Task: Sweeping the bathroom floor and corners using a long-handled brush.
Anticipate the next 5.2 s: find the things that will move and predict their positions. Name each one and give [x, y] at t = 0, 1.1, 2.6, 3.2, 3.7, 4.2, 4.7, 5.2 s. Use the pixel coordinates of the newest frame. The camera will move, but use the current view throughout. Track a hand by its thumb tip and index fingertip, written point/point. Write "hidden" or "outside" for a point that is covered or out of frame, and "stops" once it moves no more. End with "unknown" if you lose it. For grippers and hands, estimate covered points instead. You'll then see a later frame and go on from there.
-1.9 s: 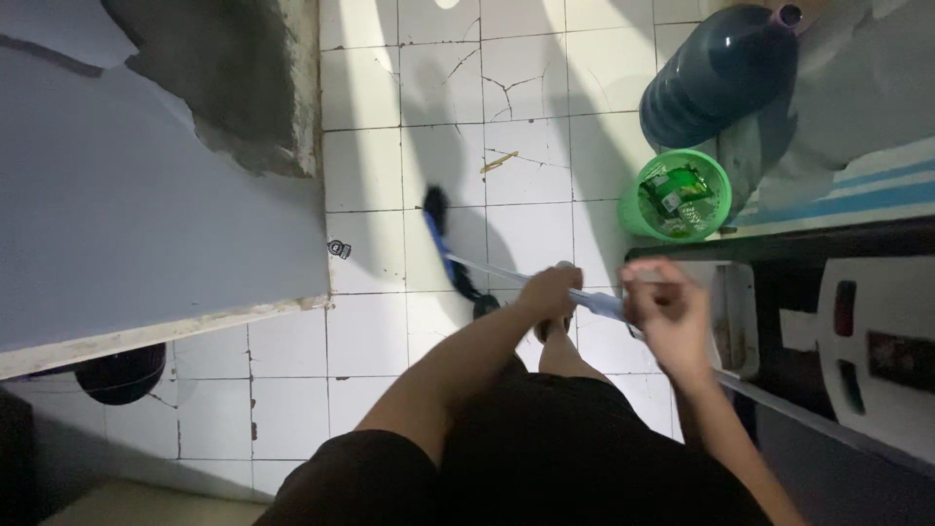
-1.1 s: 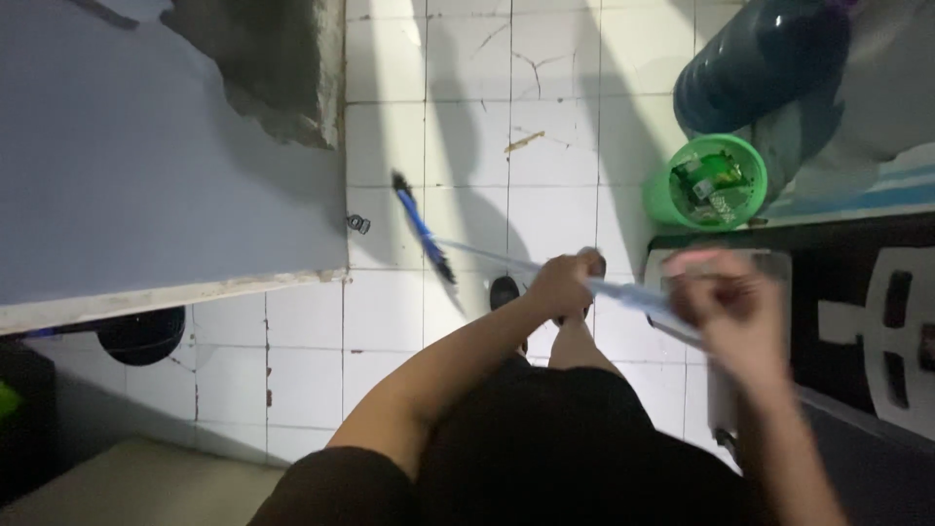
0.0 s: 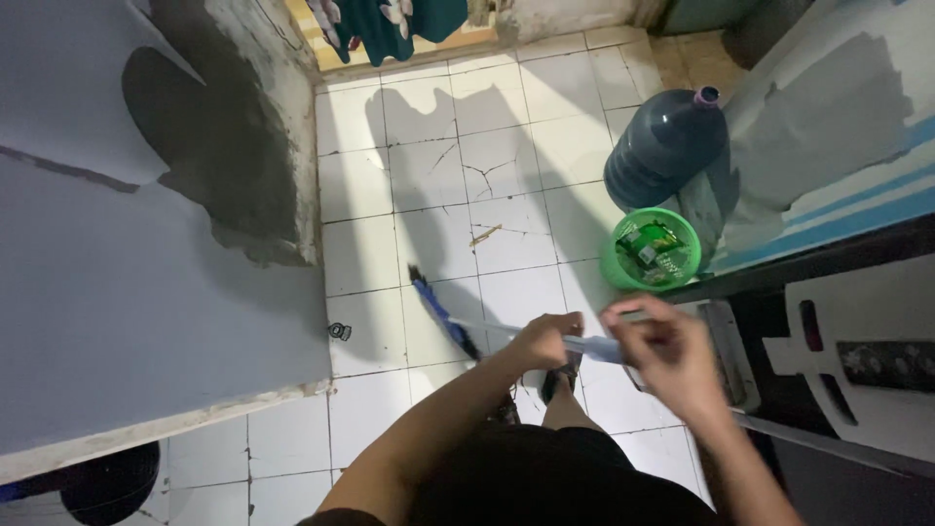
blue long-handled broom: [500, 330] [445, 322] [562, 164] [572, 169] [534, 225] [531, 208] [540, 138] [554, 91]
left hand: [579, 355]/[578, 338] [530, 343]/[527, 329] [629, 164]/[625, 152] [635, 166]/[634, 161] [591, 229]/[589, 220] [578, 211]/[577, 202] [600, 157]/[598, 148] [615, 121]/[616, 112]
right hand: [607, 325]/[604, 314] [547, 286]/[541, 281] [678, 79]/[672, 85] [688, 65]/[682, 78] [635, 138]/[630, 142] [615, 135]/[610, 139] [645, 76]/[639, 79] [658, 2]/[653, 7]

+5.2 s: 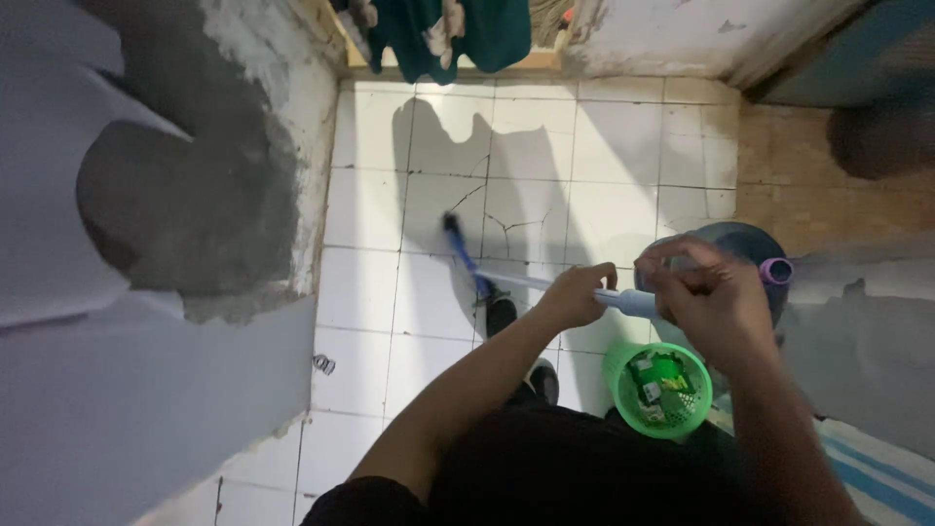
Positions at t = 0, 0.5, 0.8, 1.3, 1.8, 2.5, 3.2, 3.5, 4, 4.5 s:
blue long-handled broom: [526, 281] [470, 300] [470, 274] [542, 216] [670, 106] [707, 68] outside outside outside outside
left hand: [599, 301]/[603, 291] [555, 312]/[557, 302] [538, 286]/[541, 275] [611, 232]/[614, 221] [727, 140]/[728, 132] [748, 128]/[750, 110] [795, 95]/[814, 78] [781, 87]/[805, 66] [712, 74]/[714, 72] [645, 35]/[667, 38]
right hand: [641, 272]/[638, 265] [596, 270]/[592, 271] [552, 234]/[552, 235] [647, 161]/[643, 162] [867, 26]/[856, 32] [852, 22]/[846, 19] outside outside outside outside

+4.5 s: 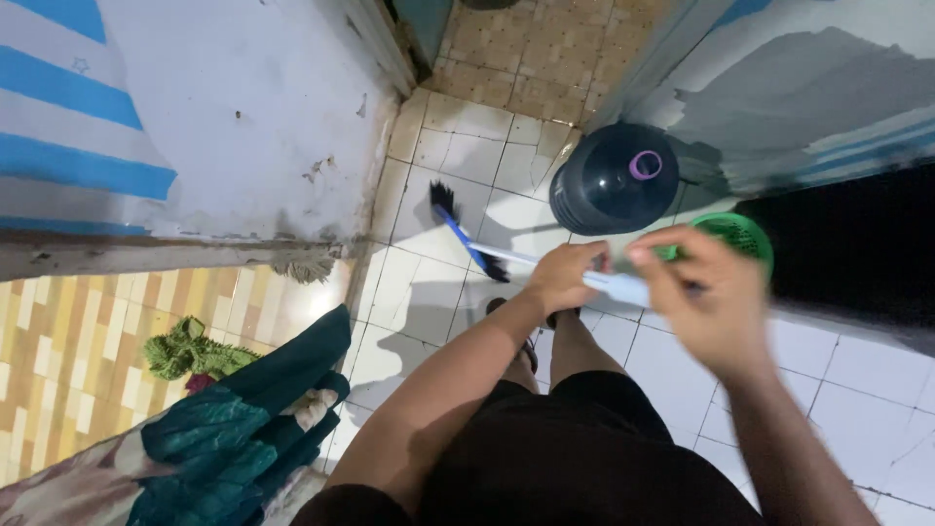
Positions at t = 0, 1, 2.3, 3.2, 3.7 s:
blue long-handled broom: [523, 260] [502, 273] [543, 181] [553, 204] [561, 300]
left hand: [599, 290]/[603, 269] [579, 278]/[580, 269] [585, 150]/[579, 137] [593, 148]/[583, 145] [599, 223]/[582, 225]
right hand: [639, 259]/[635, 255] [605, 253]/[600, 246] [606, 84]/[596, 82] [640, 99]/[628, 91] [622, 180]/[607, 179]

